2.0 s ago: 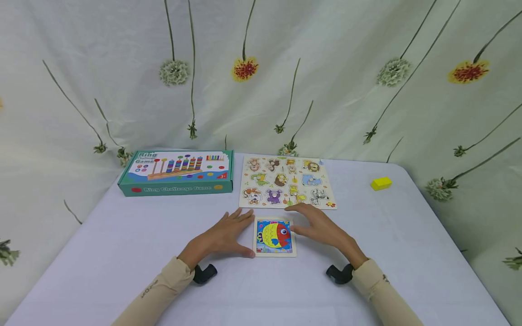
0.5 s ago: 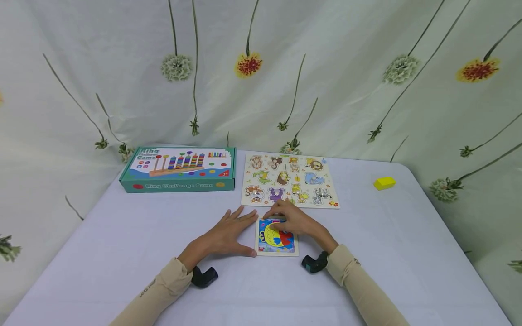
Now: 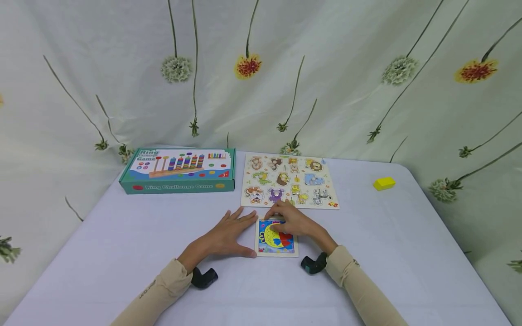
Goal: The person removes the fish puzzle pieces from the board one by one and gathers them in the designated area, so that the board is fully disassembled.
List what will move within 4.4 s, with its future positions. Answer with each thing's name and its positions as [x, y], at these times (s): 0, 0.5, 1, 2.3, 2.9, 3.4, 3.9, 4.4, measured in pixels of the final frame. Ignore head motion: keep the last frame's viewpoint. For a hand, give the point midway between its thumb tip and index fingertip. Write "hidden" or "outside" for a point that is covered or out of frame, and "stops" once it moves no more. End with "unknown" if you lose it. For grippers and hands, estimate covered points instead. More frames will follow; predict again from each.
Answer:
blue corner puzzle piece with yellow patch: [265, 225] [265, 225] [265, 225] [265, 224] [265, 224] [265, 223] [266, 222] [282, 219]
right hand: [258, 224] [259, 222] [259, 222] [259, 219] [258, 220] [257, 219] [258, 217] [274, 216]

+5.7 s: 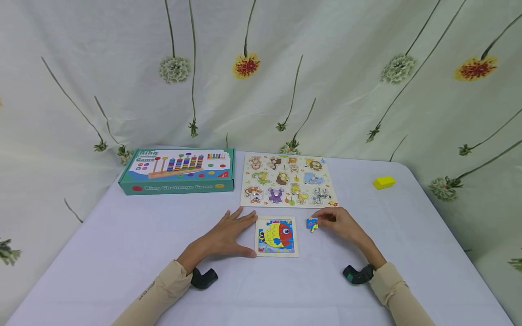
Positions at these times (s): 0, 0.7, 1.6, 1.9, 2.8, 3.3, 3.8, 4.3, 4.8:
right hand: [305, 220] [304, 221] [287, 215] [273, 217] [260, 225] stops

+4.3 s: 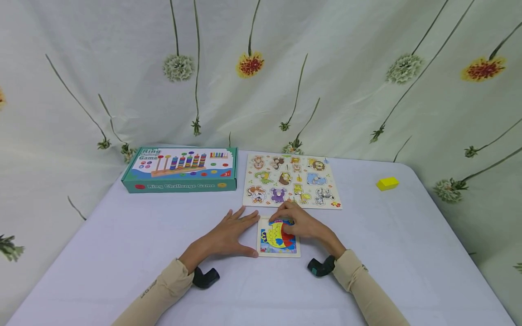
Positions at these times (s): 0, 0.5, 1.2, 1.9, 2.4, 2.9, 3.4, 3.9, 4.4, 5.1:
yellow and red edge puzzle piece: [277, 225] [277, 225] [278, 224] [277, 223] [277, 223] [277, 221] [282, 220] [302, 218] [318, 219] [330, 228]
right hand: [267, 225] [266, 225] [266, 221] [267, 221] [268, 219] [270, 215] [276, 215] [294, 215] [311, 218] [325, 225]

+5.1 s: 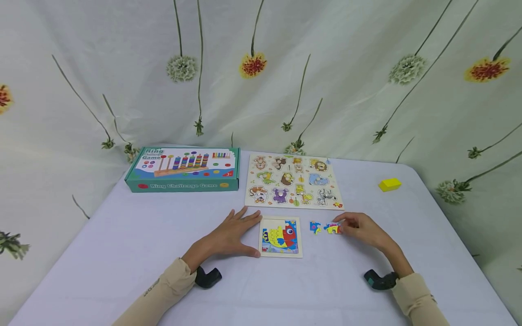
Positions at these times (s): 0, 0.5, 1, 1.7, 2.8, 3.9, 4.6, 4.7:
right hand: [326, 226] [323, 221] [299, 218] [281, 226] [279, 229] [279, 226] stops

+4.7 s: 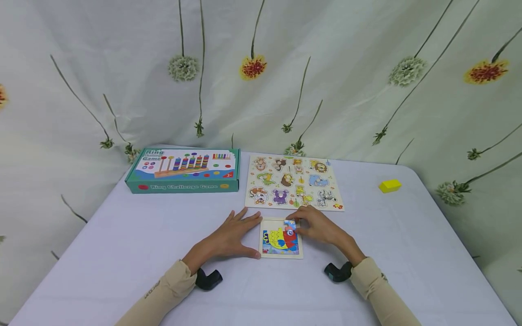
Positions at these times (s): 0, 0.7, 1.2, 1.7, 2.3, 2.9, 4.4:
blue and red corner puzzle piece: [290, 225] [298, 221] [318, 221] [334, 223] [347, 228] [352, 230] hidden
right hand: [279, 226] [289, 221] [308, 221] [326, 223] [339, 228] [341, 230] [308, 220]

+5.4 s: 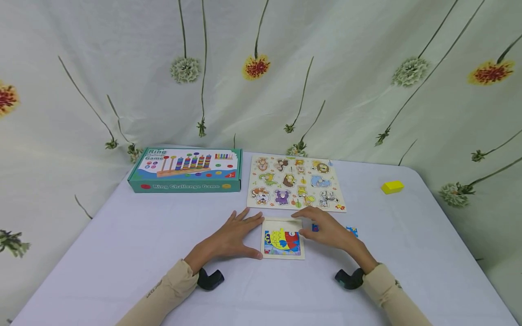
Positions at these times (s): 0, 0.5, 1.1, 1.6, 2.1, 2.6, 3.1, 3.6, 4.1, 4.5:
right hand: [285, 224] [276, 228] [269, 231] [266, 234] stops

